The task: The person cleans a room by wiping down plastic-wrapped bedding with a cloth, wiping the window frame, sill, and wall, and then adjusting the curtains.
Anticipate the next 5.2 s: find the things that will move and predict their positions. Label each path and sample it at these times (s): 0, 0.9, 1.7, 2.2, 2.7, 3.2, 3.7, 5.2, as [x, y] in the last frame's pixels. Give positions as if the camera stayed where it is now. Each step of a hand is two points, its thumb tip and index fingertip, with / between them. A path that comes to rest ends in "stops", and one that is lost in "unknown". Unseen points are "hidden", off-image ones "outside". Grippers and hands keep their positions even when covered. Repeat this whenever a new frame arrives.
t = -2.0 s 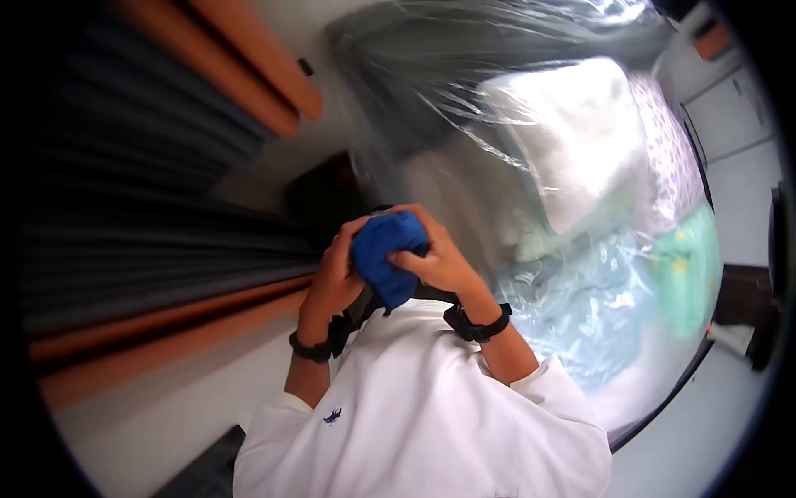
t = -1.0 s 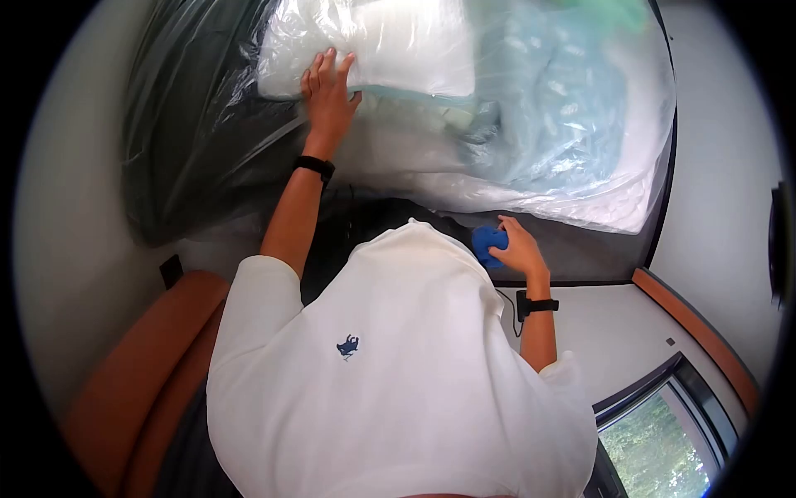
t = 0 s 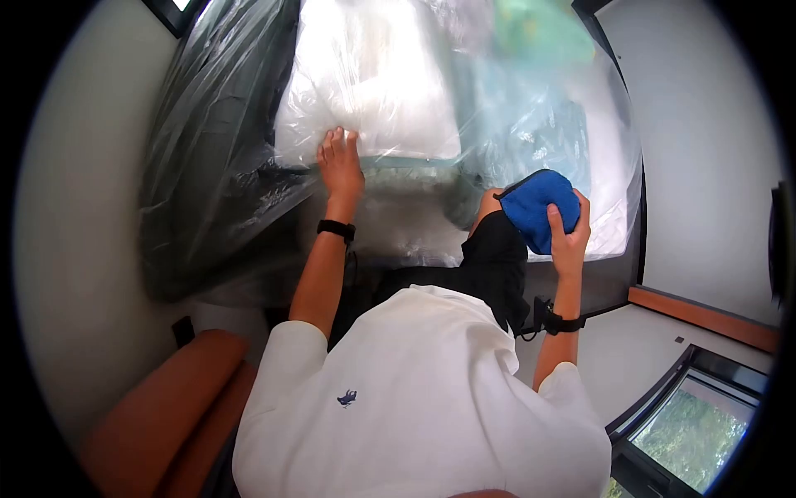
blue and gray cleaning cloth: [540, 209] [342, 143] [314, 129] [314, 94] [430, 77] [435, 157] [398, 122] [399, 94]
left hand: [347, 157]/[353, 128] [341, 155]/[343, 172] [314, 219]/[309, 250] [364, 199]/[308, 179] [360, 207]/[303, 188] [333, 173]/[282, 156] [293, 171]/[263, 161] [297, 210]/[273, 193]
right hand: [551, 201]/[567, 186] [337, 133]/[337, 111] [312, 114]/[319, 98] [319, 82]/[317, 64] [431, 69]/[435, 58] [425, 154]/[430, 148] [398, 120]/[401, 103] [394, 102]/[382, 88]

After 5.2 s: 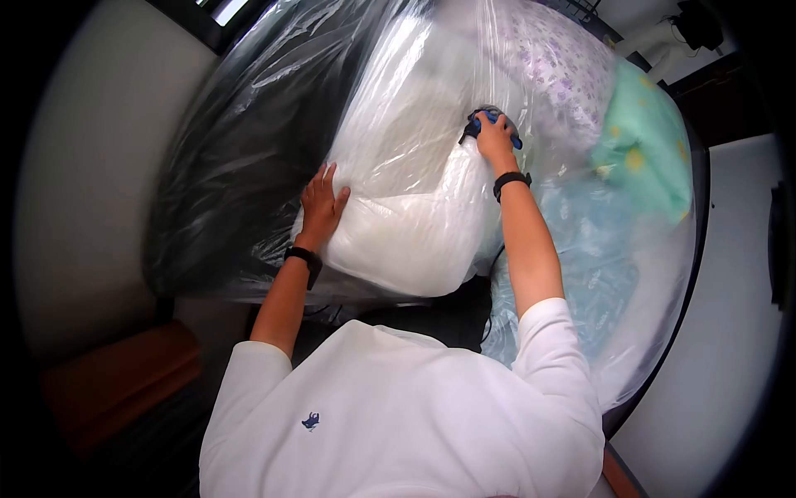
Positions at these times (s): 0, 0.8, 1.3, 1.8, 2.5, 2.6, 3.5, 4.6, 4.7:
blue and gray cleaning cloth: [490, 126] [455, 193] [472, 176] [356, 148] [339, 147] [391, 150] [334, 119] [367, 99] [357, 109]
left hand: [347, 187]/[333, 163] [404, 199]/[393, 152] [469, 188]/[475, 151] [361, 149]/[338, 129] [341, 146]/[316, 127] [394, 154]/[371, 119] [332, 112]/[321, 112] [388, 105]/[364, 78] [369, 104]/[352, 93]
right hand: [481, 131]/[476, 112] [461, 174]/[468, 167] [487, 157]/[500, 147] [436, 205]/[449, 206] [413, 196]/[418, 197] [421, 202]/[424, 204] [393, 200]/[398, 200] [388, 218]/[395, 216] [386, 220]/[393, 217]

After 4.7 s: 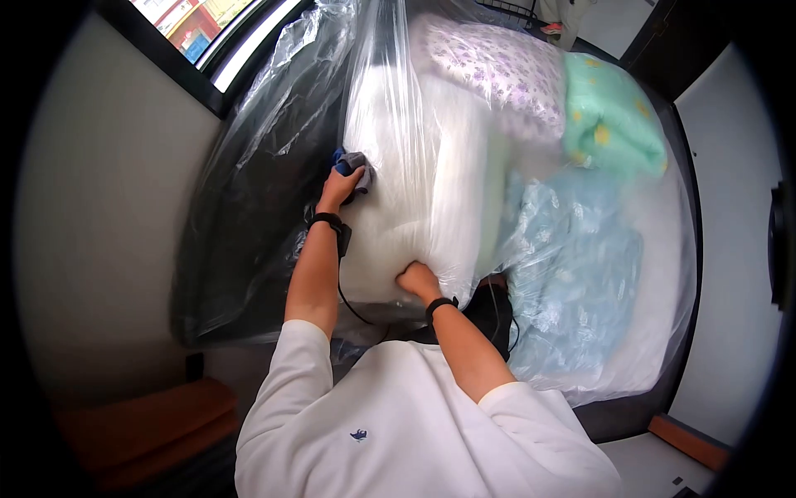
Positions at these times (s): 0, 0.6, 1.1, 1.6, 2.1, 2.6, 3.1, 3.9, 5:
blue and gray cleaning cloth: [352, 172] [370, 175] [378, 173] [354, 236] [350, 264] [348, 237] [475, 210] [450, 198] [410, 233]
left hand: [362, 165]/[344, 158] [391, 170]/[367, 160] [385, 167]/[374, 159] [362, 234]/[361, 221] [359, 269]/[353, 252] [348, 252]/[346, 236] [480, 236]/[471, 198] [371, 209]/[355, 180] [348, 204]/[333, 170]
right hand: [402, 273]/[408, 270] [413, 278]/[420, 273] [416, 298]/[424, 285] [421, 278]/[427, 265] [430, 256]/[436, 250] [436, 231]/[443, 230] [467, 246]/[474, 212] [446, 222]/[446, 192] [397, 246]/[407, 215]

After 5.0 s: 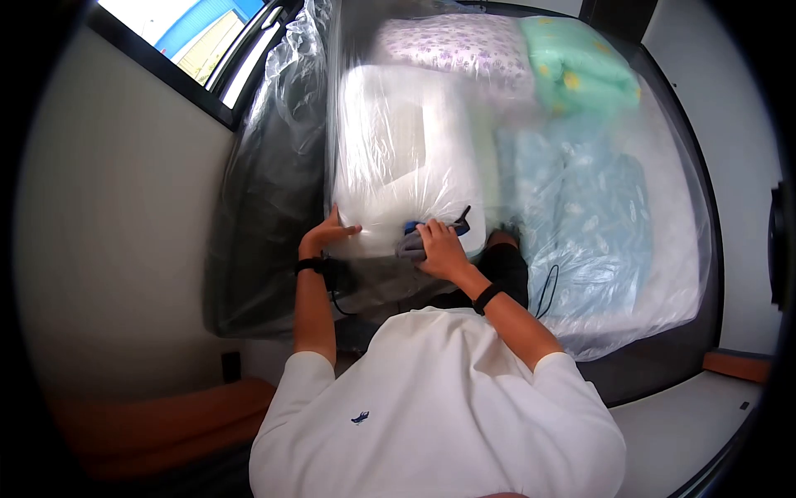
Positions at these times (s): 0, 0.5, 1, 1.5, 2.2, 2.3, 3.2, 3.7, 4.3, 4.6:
blue and gray cleaning cloth: [427, 239] [458, 201] [406, 228] [417, 218] [352, 244] [345, 242] [399, 204] [395, 210] [434, 188] [508, 168]
left hand: [361, 225]/[340, 197] [365, 227]/[333, 206] [379, 217]/[375, 184] [420, 207]/[403, 185] [340, 242]/[328, 227] [326, 237]/[319, 222] [399, 209]/[402, 183] [407, 219]/[377, 198] [407, 225]/[389, 198] [404, 229]/[392, 202]
right hand: [416, 255]/[419, 223] [455, 185]/[474, 179] [405, 263]/[387, 231] [430, 235]/[438, 204] [417, 248]/[426, 230] [411, 246]/[419, 229] [429, 257]/[433, 247] [451, 239]/[450, 230] [456, 175]/[449, 158] [519, 171]/[524, 156]

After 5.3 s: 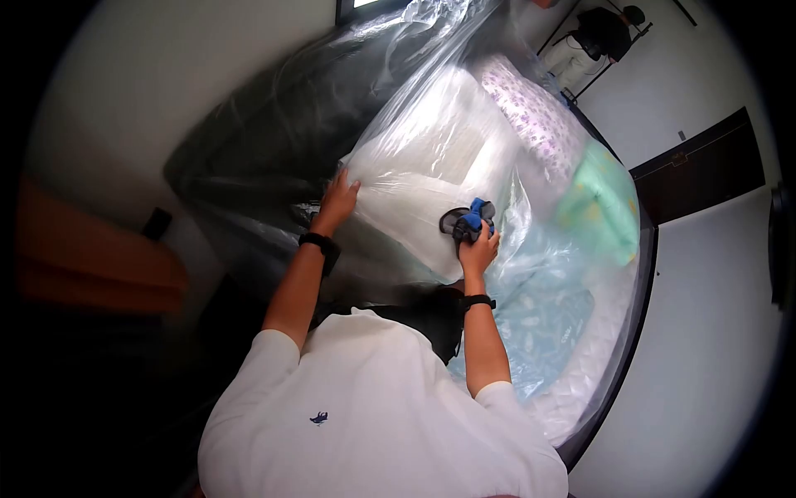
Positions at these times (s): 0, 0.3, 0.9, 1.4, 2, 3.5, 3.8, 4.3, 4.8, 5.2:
blue and gray cleaning cloth: [468, 222] [431, 214] [478, 248] [389, 243] [410, 239] [409, 295] [405, 327] [389, 314] [420, 360] [406, 326]
left hand: [358, 179]/[344, 164] [361, 179]/[352, 173] [358, 177]/[355, 171] [349, 183]/[351, 158] [334, 191]/[343, 166] [302, 244]/[304, 233] [360, 313]/[361, 293] [369, 313]/[349, 284] [377, 315]/[370, 298] [371, 300]/[362, 292]
right hand: [466, 232]/[484, 218] [417, 230]/[436, 204] [469, 252]/[489, 244] [407, 265]/[405, 235] [405, 264]/[426, 231] [424, 311]/[426, 290] [415, 333]/[421, 322] [396, 331]/[400, 311] [426, 368]/[433, 353] [417, 333]/[429, 308]

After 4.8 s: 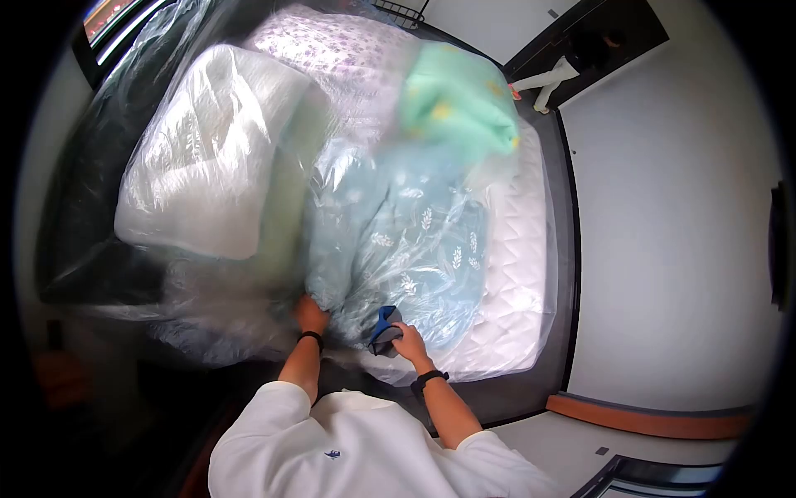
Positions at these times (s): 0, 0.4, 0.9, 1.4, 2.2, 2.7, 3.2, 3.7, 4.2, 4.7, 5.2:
blue and gray cleaning cloth: [384, 331] [354, 306] [302, 261] [349, 268] [405, 292] [315, 281] [379, 299] [370, 297] [387, 296] [324, 321] [391, 314]
left hand: [326, 307]/[311, 293] [311, 296]/[300, 292] [263, 281]/[258, 272] [244, 274]/[238, 264] [217, 305]/[201, 281] [245, 238]/[232, 227] [248, 275]/[244, 252] [307, 210]/[279, 196] [306, 222]/[284, 213] [274, 290]/[262, 282] [294, 294]/[278, 283]
right hand: [393, 336]/[393, 319] [368, 308]/[367, 279] [281, 268]/[282, 240] [332, 262]/[350, 237] [390, 298]/[401, 278] [308, 293]/[309, 268] [370, 307]/[390, 287] [387, 306]/[388, 278] [382, 312]/[396, 279] [335, 328]/[328, 315] [383, 323]/[389, 317]

